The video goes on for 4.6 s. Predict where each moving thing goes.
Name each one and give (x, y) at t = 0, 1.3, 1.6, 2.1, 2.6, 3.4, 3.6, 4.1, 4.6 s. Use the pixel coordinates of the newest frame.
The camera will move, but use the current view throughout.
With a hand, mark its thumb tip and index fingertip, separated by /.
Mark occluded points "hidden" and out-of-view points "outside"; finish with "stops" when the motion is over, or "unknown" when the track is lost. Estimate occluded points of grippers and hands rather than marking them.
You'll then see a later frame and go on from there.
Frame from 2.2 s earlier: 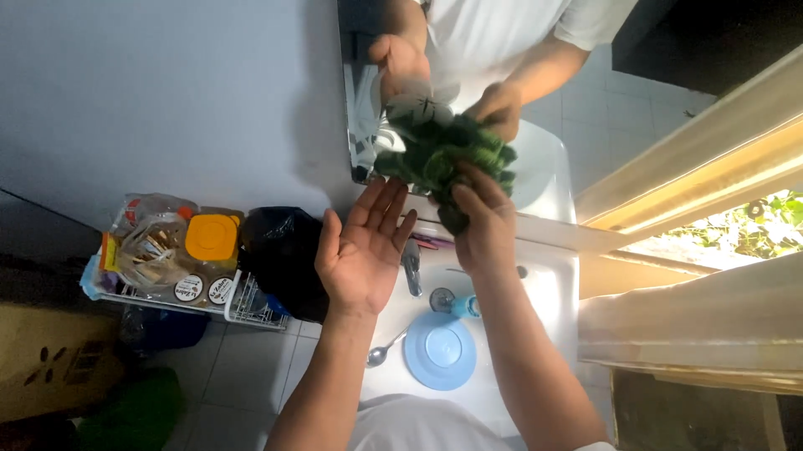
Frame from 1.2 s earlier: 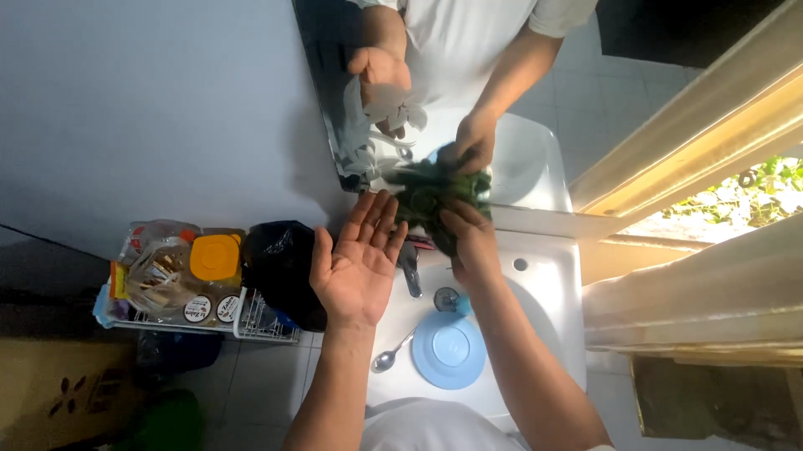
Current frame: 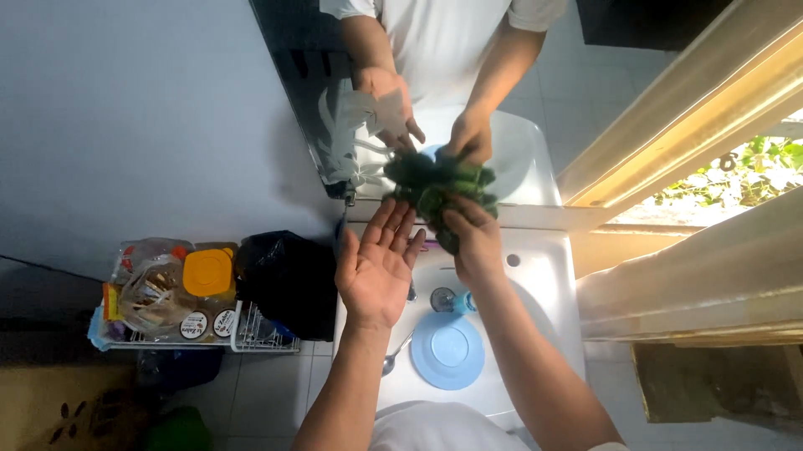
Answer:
green striped cloth: (439, 203) (454, 206) (455, 195) (464, 219) (472, 201) (468, 216) (473, 195) (467, 217) (458, 156)
left hand: (346, 232)/(391, 199) (363, 233)/(410, 206) (370, 233)/(418, 208) (378, 235)/(424, 212) (378, 232)/(427, 207) (382, 230)/(430, 205) (376, 228)/(424, 205) (374, 233)/(423, 210) (349, 237)/(404, 205)
right hand: (450, 214)/(446, 193) (462, 218)/(458, 198) (470, 204)/(466, 185) (463, 223)/(461, 207) (481, 210)/(480, 190) (471, 223)/(469, 208) (486, 204)/(484, 185) (470, 220)/(468, 204) (467, 178)/(470, 148)

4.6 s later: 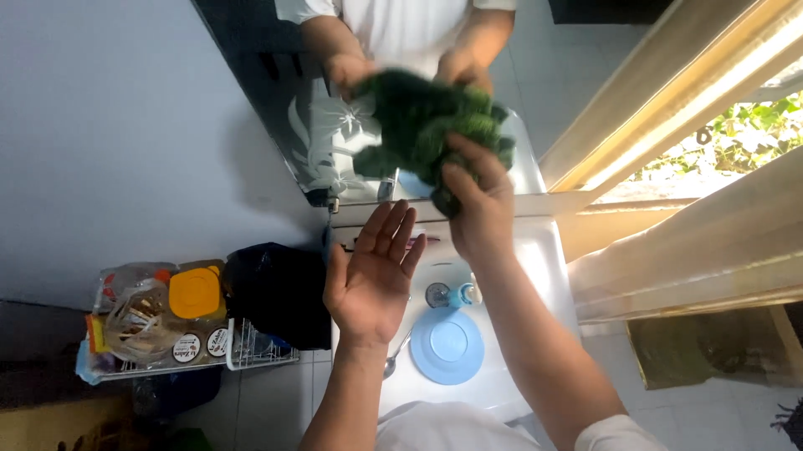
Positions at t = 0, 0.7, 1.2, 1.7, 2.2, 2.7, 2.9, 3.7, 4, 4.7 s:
green striped cloth: (437, 150) (351, 168) (272, 141) (292, 177) (312, 210) (348, 197) (317, 206) (335, 218) (353, 221) (370, 195)
left hand: (332, 245)/(387, 206) (250, 270)/(306, 211) (190, 297)/(250, 221) (212, 288)/(261, 229) (245, 272)/(282, 235) (218, 283)/(267, 231) (218, 283)/(265, 231) (215, 283)/(267, 230) (201, 291)/(250, 234) (224, 278)/(275, 226)
right hand: (448, 172)/(449, 141) (375, 192)/(369, 157) (313, 169)/(302, 116) (317, 188)/(305, 160) (330, 209)/(323, 188) (371, 203)/(365, 177) (339, 207)/(332, 185) (341, 228)/(335, 217) (372, 227)/(361, 205) (389, 207)/(384, 178)

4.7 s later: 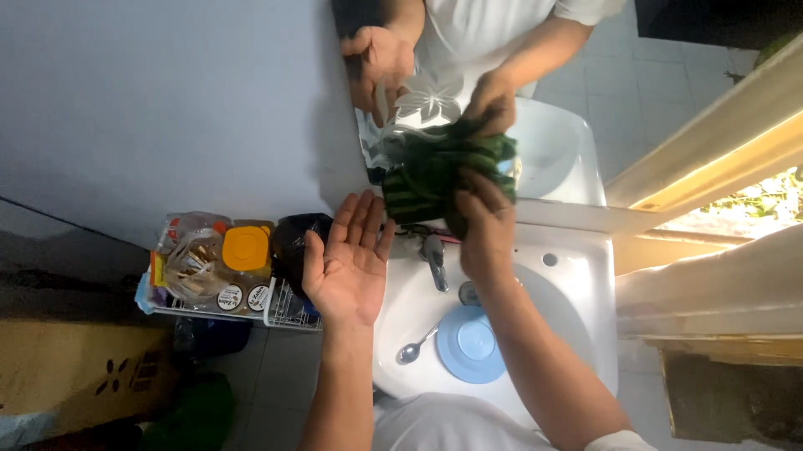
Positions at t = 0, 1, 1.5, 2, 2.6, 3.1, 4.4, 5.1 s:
green striped cloth: (442, 184) (409, 159) (413, 172) (411, 194) (395, 189) (375, 183) (383, 169) (374, 164)
left hand: (307, 235)/(354, 196) (339, 225)/(380, 195) (338, 224)/(378, 199) (339, 228)/(378, 209) (335, 234)/(375, 215) (343, 229)/(352, 209) (369, 184)/(358, 171) (346, 198)/(336, 179)
right hand: (459, 198)/(458, 170) (433, 175)/(426, 147) (432, 177)/(425, 154) (427, 198)/(421, 181) (414, 194)/(409, 175) (387, 199)/(387, 164) (387, 213)/(394, 166) (379, 192)/(379, 153)

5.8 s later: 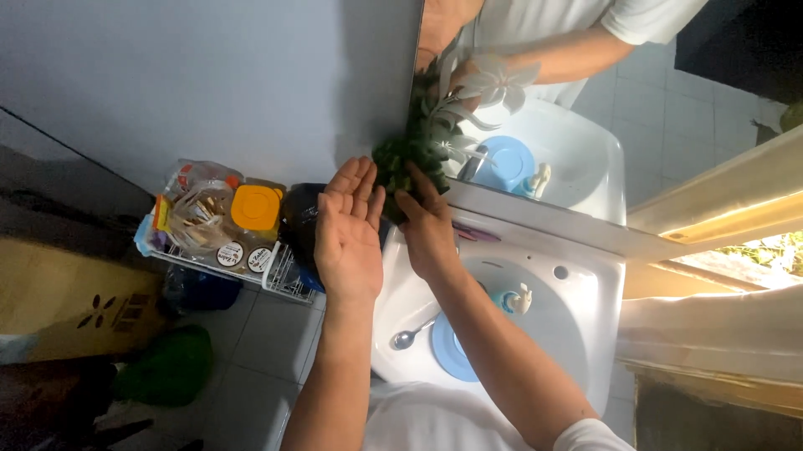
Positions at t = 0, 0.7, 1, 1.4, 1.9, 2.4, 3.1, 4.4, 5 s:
green striped cloth: (403, 169) (420, 150) (420, 171) (429, 153) (440, 154) (449, 163) (456, 174) (480, 154) (480, 179)
left hand: (318, 200)/(354, 160) (312, 200)/(368, 165) (311, 199)/(369, 163) (313, 199)/(376, 160) (333, 195)/(390, 162) (353, 191)/(406, 163) (368, 200)/(415, 177) (400, 199)/(449, 183) (460, 233)/(460, 191)
right hand: (402, 193)/(407, 163) (426, 170)/(424, 141) (427, 185)/(423, 161) (446, 174)/(441, 147) (454, 183)/(452, 158) (459, 188)/(458, 168) (466, 197)/(466, 179) (495, 182)/(499, 160) (489, 200)/(491, 182)

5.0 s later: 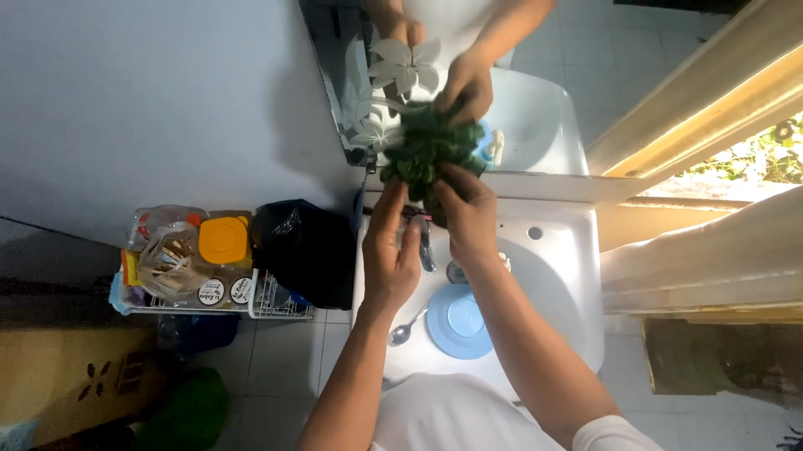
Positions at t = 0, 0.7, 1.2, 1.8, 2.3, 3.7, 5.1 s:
green striped cloth: (425, 163) (424, 151) (425, 162) (429, 153) (428, 159) (430, 152) (443, 173)
left hand: (414, 223)/(404, 182) (423, 229)/(399, 185) (426, 233)/(403, 187) (429, 235)/(404, 188) (425, 232)/(405, 183) (431, 238)/(404, 191) (446, 242)/(424, 189)
right hand: (439, 182)/(438, 163) (441, 174)/(439, 154) (436, 179)/(434, 163) (447, 172)/(446, 151) (442, 182)/(442, 164) (445, 176)/(444, 158) (458, 189)/(456, 174)

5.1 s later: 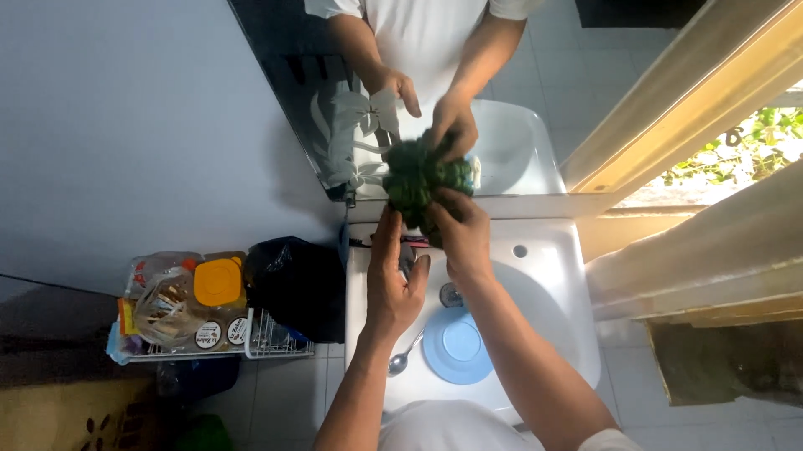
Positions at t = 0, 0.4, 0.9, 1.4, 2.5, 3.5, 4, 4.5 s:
green striped cloth: (419, 192) (424, 202) (430, 193) (432, 184) (410, 188) (445, 173) (456, 164) (453, 170)
left hand: (424, 258)/(397, 210) (422, 256)/(394, 211) (426, 259)/(396, 211) (427, 263)/(398, 213) (417, 258)/(386, 211) (447, 256)/(411, 206) stops
right hand: (434, 206)/(432, 192) (434, 214)/(431, 203) (442, 207)/(442, 192) (447, 199)/(447, 182) (426, 200)/(425, 185) (463, 189)/(461, 174) (469, 180)/(470, 164) (466, 185)/(469, 166)

